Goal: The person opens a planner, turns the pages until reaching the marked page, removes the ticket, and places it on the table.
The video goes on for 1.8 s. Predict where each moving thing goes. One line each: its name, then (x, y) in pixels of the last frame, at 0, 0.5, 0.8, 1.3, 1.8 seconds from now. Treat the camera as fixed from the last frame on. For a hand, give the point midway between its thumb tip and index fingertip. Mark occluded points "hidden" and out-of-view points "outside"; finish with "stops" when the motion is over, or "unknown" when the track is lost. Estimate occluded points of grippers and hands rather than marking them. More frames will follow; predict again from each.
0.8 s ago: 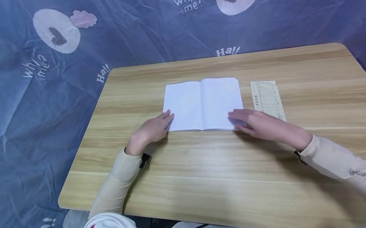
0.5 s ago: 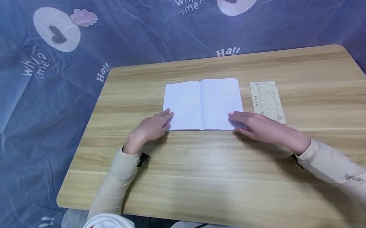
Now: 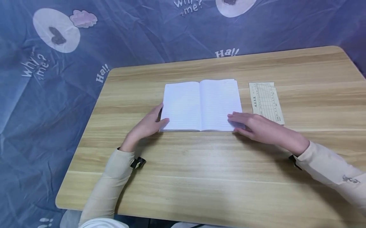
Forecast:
green-covered planner notebook: (202, 106) (201, 105) (204, 103) (216, 104) hidden
left hand: (168, 110) (165, 105) (174, 92) (216, 87) unknown
right hand: (236, 125) (236, 125) (231, 119) (217, 75) unknown

